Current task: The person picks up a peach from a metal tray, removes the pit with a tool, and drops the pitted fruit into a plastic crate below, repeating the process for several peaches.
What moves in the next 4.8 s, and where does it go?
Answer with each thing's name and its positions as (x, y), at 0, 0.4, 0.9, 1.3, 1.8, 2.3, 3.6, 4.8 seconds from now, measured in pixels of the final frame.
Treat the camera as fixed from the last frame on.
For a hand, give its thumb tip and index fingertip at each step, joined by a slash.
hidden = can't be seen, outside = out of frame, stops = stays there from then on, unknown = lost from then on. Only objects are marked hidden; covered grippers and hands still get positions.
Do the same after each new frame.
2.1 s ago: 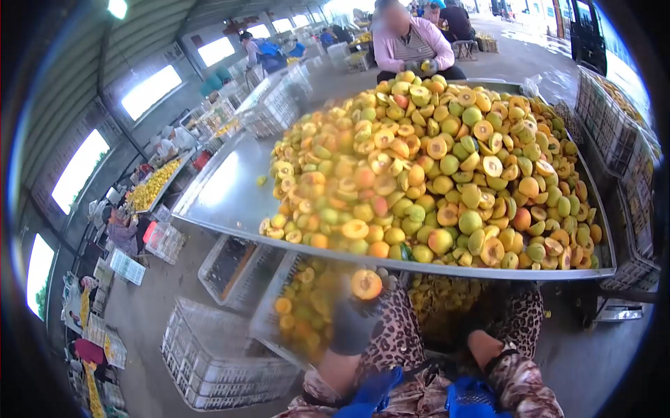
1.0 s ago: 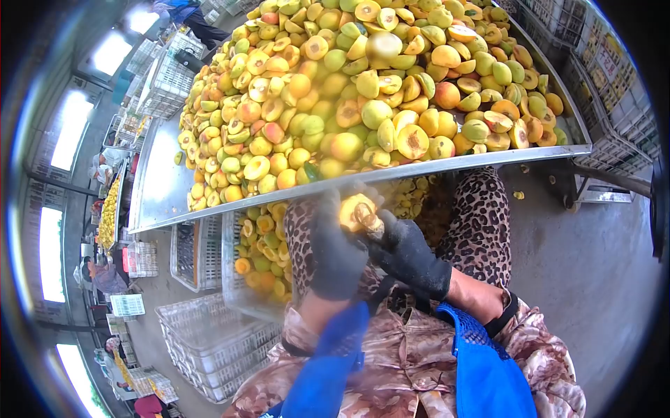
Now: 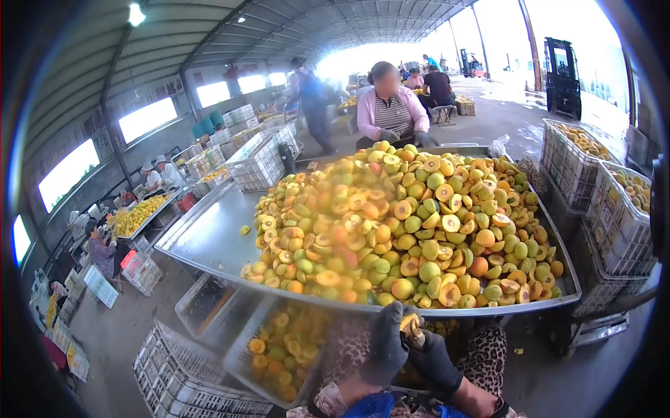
pitting tool: (417, 338) (413, 344) (404, 351) (404, 350) (414, 354) (406, 351) (422, 352) (435, 339)
yellow peach half: (410, 325) (407, 332) (393, 335) (395, 337) (404, 344) (397, 343) hidden hidden
left hand: (396, 308)/(415, 315) (384, 310)/(413, 319) (374, 312)/(398, 322) (378, 315)/(396, 322) (381, 322)/(408, 330) (381, 318)/(405, 329) (329, 293)/(328, 290) (396, 297)/(418, 300)
right hand: (403, 344)/(406, 339) (399, 350)/(401, 335) (397, 365)/(403, 347) (394, 362)/(409, 324) (394, 358)/(418, 325) (394, 362)/(396, 349) (413, 362)/(415, 365) (421, 345)/(425, 343)

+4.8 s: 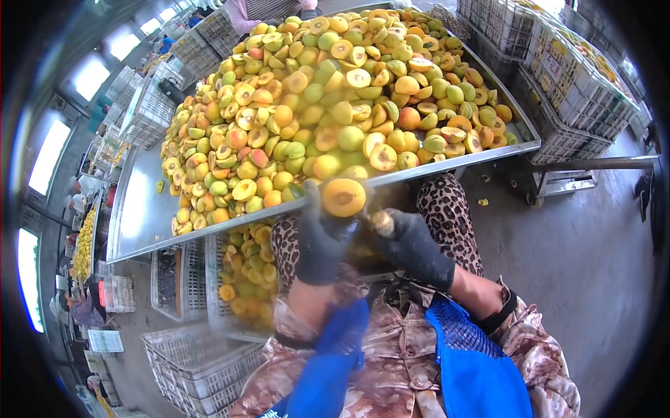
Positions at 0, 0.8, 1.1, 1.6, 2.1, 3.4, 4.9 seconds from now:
pitting tool: (381, 222) (382, 223) (381, 232) (380, 234) (384, 248) hidden (400, 208)
yellow peach half: (343, 198) (363, 208) (372, 212) (377, 216) (401, 245) (394, 205) hidden
left hand: (309, 186)/(340, 178) (333, 196)/(357, 187) (348, 194)/(370, 199) (345, 205)/(370, 204) (367, 230)/(396, 231) (383, 186)/(387, 196) (363, 153)/(365, 134)
right hand: (366, 234)/(371, 230) (363, 236)/(364, 234) (357, 238)/(355, 239) (362, 257)/(363, 250) (374, 258)/(372, 254) (351, 234)/(342, 217) (391, 218)/(390, 217)

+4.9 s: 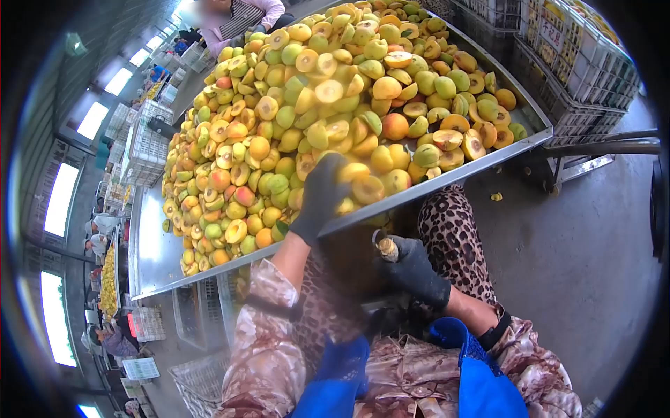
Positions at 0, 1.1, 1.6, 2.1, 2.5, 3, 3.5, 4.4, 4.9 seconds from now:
pitting tool: (386, 248) (357, 256) (372, 273) (364, 270) (375, 265) (355, 258) (370, 249) (367, 293) (377, 295)
yellow-orange peach half: (367, 189) (339, 239) (367, 250) (257, 267) hidden hidden hidden hidden hidden
red-blushed yellow peach half: hidden hidden hidden hidden hidden (330, 244) (353, 236) (341, 294) (355, 294)
left hand: (344, 182)/(342, 160) (313, 229)/(330, 217) (340, 226)/(370, 235) (245, 256)/(239, 254) (307, 206)/(317, 186) (296, 239)/(324, 223) (338, 230)/(351, 212) (316, 262)/(347, 273) (342, 270)/(361, 278)
right hand: (376, 260)/(375, 259) (341, 268)/(343, 271) (353, 289)/(342, 267) (363, 293)/(366, 291) (368, 278)/(374, 280) (340, 263)/(349, 273) (351, 265)/(351, 264) (378, 304)/(382, 299) (388, 304)/(390, 300)

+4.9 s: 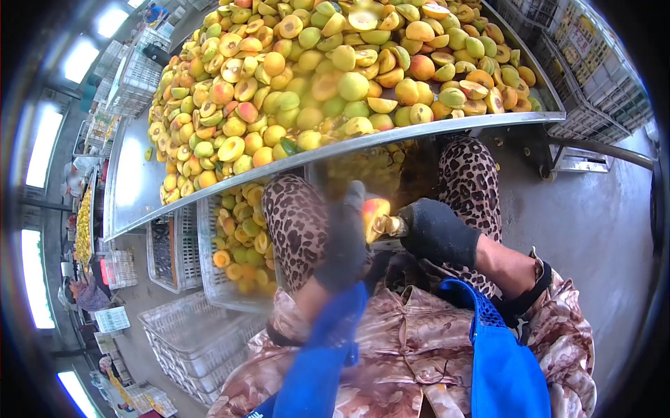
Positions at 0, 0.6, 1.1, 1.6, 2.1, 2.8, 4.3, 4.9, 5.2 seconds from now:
pitting tool: (393, 226) (376, 203) (390, 195) (404, 213) (365, 219) (413, 180) (387, 202) (379, 200) (384, 191)
red-blushed yellow peach half: (374, 218) (365, 184) (398, 169) (449, 187) (320, 182) hidden hidden hidden hidden
yellow-green peach half: hidden hidden hidden hidden hidden hidden (372, 194) (374, 177) (394, 162)
left hand: (366, 187)/(380, 202) (335, 161)/(365, 159) (374, 142)/(401, 156) (443, 163)/(436, 163) (266, 156)/(305, 157) (357, 96)/(361, 67) (370, 170)/(369, 164) (341, 151)/(375, 157) (376, 133)/(394, 148)
right hand: (404, 237)/(406, 232) (348, 217)/(353, 208) (368, 206)/(366, 197) (381, 228)/(372, 209) (365, 245)/(364, 230) (398, 199)/(401, 203) (372, 216)/(379, 216) (369, 211)/(370, 205) (364, 205)/(359, 192)

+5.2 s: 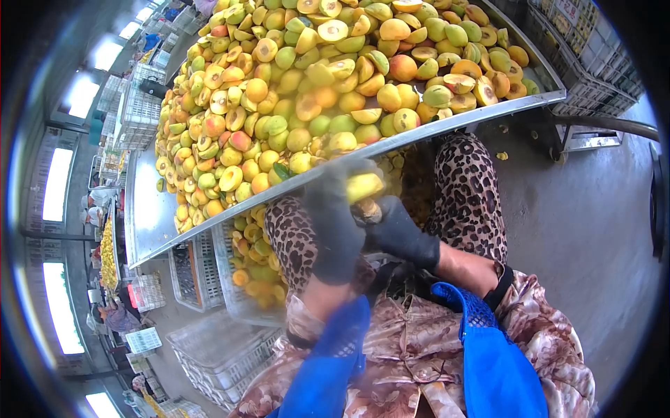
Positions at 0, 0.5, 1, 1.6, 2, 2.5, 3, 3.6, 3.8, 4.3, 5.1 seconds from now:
pitting tool: (368, 210) (403, 226) (336, 254) (385, 201) (366, 190) (374, 193) (383, 214) (372, 225) (372, 207) (391, 169) (395, 175)
yellow-green peach half: (363, 187) (415, 205) (279, 225) hidden hidden hidden hidden hidden hidden hidden hidden
red-orange peach half: (308, 108) (308, 108) (308, 108) (311, 107) (338, 167) (355, 174) (380, 191) (255, 222) hidden hidden hidden
left hand: (337, 164)/(366, 169) (418, 172)/(419, 161) (239, 207)/(274, 183) (318, 109)/(303, 89) (321, 160)/(335, 146) (359, 166)/(354, 147) (363, 160)/(382, 172) (226, 210)/(245, 202) (252, 151)/(248, 141) (317, 102)/(319, 93) (374, 143)/(381, 125)
right hand: (349, 227)/(344, 214) (396, 248)/(379, 231) (358, 275)/(357, 270) (372, 221)/(375, 220) (349, 196)/(355, 205) (350, 202)/(353, 201) (362, 234)/(347, 215) (365, 245)/(368, 241) (379, 217)/(384, 215) (376, 183)/(378, 182) (376, 173)/(377, 186)

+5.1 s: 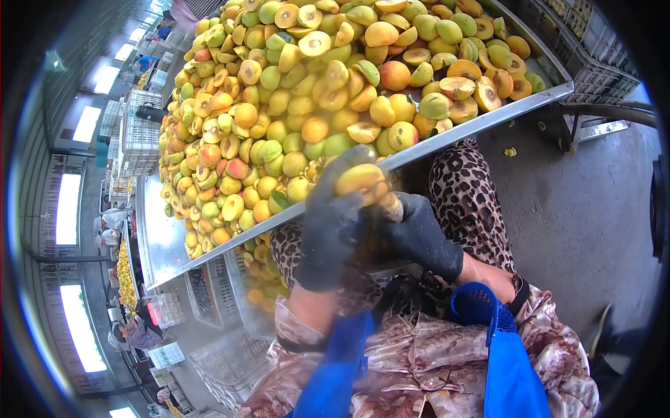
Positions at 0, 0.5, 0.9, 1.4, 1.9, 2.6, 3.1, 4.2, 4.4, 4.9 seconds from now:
pitting tool: (390, 206) (390, 225) (388, 241) (387, 240) (385, 240) (348, 213) (353, 235) (366, 261) (379, 288) (370, 296)
yellow peach half: (360, 183) (373, 203) (385, 230) (324, 340) hidden hidden hidden hidden hidden hidden
orange peach half: (314, 130) (314, 130) (314, 130) (314, 130) (314, 130) (312, 200) (328, 221) (346, 285) (354, 307) (349, 377)
left hand: (359, 186)/(367, 159) (333, 184)/(371, 178) (352, 212)/(384, 211) (275, 311)/(322, 329) (233, 237)/(232, 228) (286, 207)/(301, 174) (291, 215)/(321, 200) (331, 283)/(337, 264) (330, 297)/(346, 276) (321, 380)/(345, 359)
right hand: (369, 207)/(372, 218) (365, 241)/(362, 227) (366, 259)/(364, 242) (340, 318)/(321, 301) (380, 245)/(394, 243) (333, 221)/(339, 227) (327, 246)/(336, 248) (356, 274)/(358, 265) (354, 306)/(354, 298) (346, 323)/(339, 314)

